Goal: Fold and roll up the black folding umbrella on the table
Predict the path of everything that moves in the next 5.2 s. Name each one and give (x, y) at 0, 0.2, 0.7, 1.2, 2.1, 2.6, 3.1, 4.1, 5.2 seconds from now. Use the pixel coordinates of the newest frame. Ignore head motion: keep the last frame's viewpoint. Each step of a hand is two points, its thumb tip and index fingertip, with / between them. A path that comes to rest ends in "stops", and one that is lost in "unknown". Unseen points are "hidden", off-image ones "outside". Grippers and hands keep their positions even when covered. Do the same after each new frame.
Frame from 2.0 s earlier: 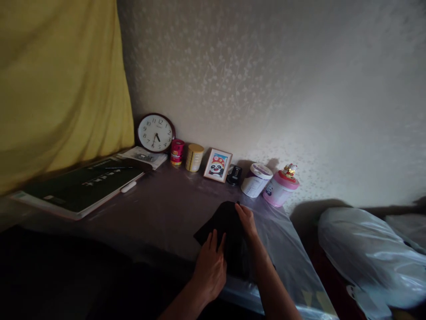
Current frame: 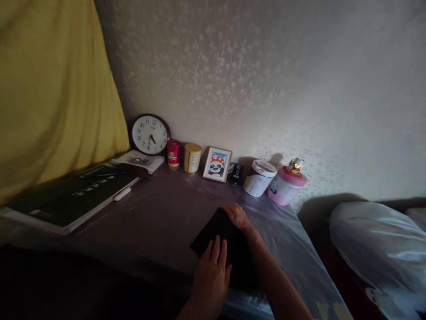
left hand: (224, 263)/(226, 241) (223, 263)/(225, 242) (218, 285)/(225, 243) (208, 279)/(219, 237) (210, 284)/(220, 242) (209, 289)/(219, 246) (210, 280)/(213, 248) (219, 272)/(220, 241) (209, 281)/(216, 238)
right hand: (225, 206)/(220, 209) (229, 207)/(224, 207) (257, 216)/(251, 215) unknown

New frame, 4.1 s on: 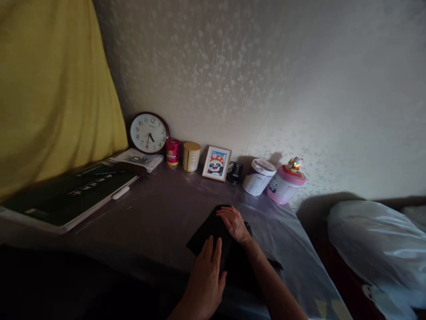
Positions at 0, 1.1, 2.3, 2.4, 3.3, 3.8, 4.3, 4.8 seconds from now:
left hand: (219, 271)/(220, 239) (208, 279)/(216, 236) (209, 279)/(215, 238) (209, 280)/(215, 238) (208, 273)/(212, 236) (210, 273)/(218, 244) (201, 281)/(214, 241) (199, 283)/(214, 238)
right hand: (222, 215)/(215, 216) (254, 223)/(249, 233) (248, 214)/(245, 221) (243, 210)/(241, 217) (213, 219)/(210, 218) (210, 230)/(203, 231) (218, 208)/(213, 210) (232, 223)/(224, 215)

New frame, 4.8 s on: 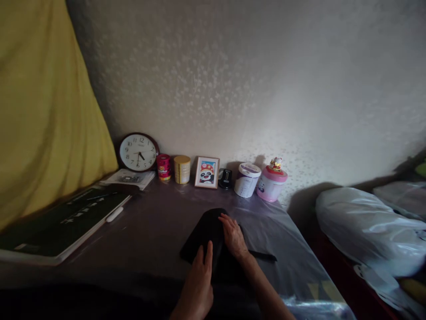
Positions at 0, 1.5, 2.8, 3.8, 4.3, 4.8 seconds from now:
black folding umbrella: (214, 244) (229, 248) (224, 248) (222, 247) (223, 247) (226, 248)
left hand: (200, 289)/(211, 243) (214, 287)/(208, 244) (209, 289)/(213, 247) (216, 268)/(219, 250) (215, 272)/(218, 249) (217, 269)/(216, 242)
right hand: (226, 227)/(219, 220) (248, 248)/(244, 245) (218, 221)/(219, 219) (213, 235)/(207, 237) (216, 217)/(211, 221) (251, 218)/(247, 224)

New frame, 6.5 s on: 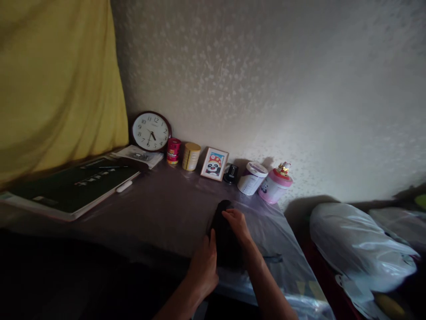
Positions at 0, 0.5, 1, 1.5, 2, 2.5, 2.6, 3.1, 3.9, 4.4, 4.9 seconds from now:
left hand: (207, 268)/(212, 231) (213, 257)/(212, 227) (212, 260)/(216, 232) (211, 261)/(216, 232) (213, 264)/(217, 231) (206, 266)/(214, 231) (205, 266)/(212, 230) (204, 261)/(210, 225) (204, 261)/(210, 231) (204, 261)/(207, 232) (206, 258)/(207, 231)
right hand: (223, 211)/(224, 212) (216, 216)/(214, 218) (218, 224)/(211, 221) (226, 202)/(221, 203) (246, 226)/(243, 228) (231, 221)/(230, 217) (226, 218)/(226, 213) (214, 218)/(214, 212) (212, 225)/(206, 224) (217, 204)/(212, 207) unknown

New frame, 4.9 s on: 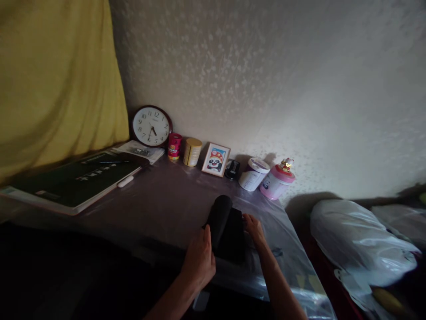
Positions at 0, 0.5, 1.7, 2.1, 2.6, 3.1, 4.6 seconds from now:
left hand: (208, 252)/(208, 226) (208, 253)/(208, 226) (205, 252)/(207, 217) (205, 251)/(208, 224) (205, 251)/(205, 226) stops

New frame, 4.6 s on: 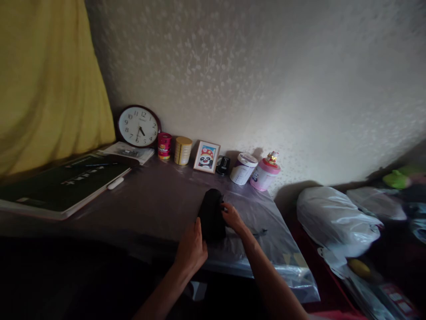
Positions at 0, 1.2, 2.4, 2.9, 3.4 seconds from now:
left hand: (200, 240)/(199, 219) (198, 241)/(200, 220) (204, 250)/(202, 225) (203, 243)/(207, 228) (207, 246)/(209, 228)
right hand: (222, 211)/(217, 206) (211, 199)/(213, 194) (205, 206)/(217, 199) (204, 210)/(216, 202) (204, 212)/(214, 203)

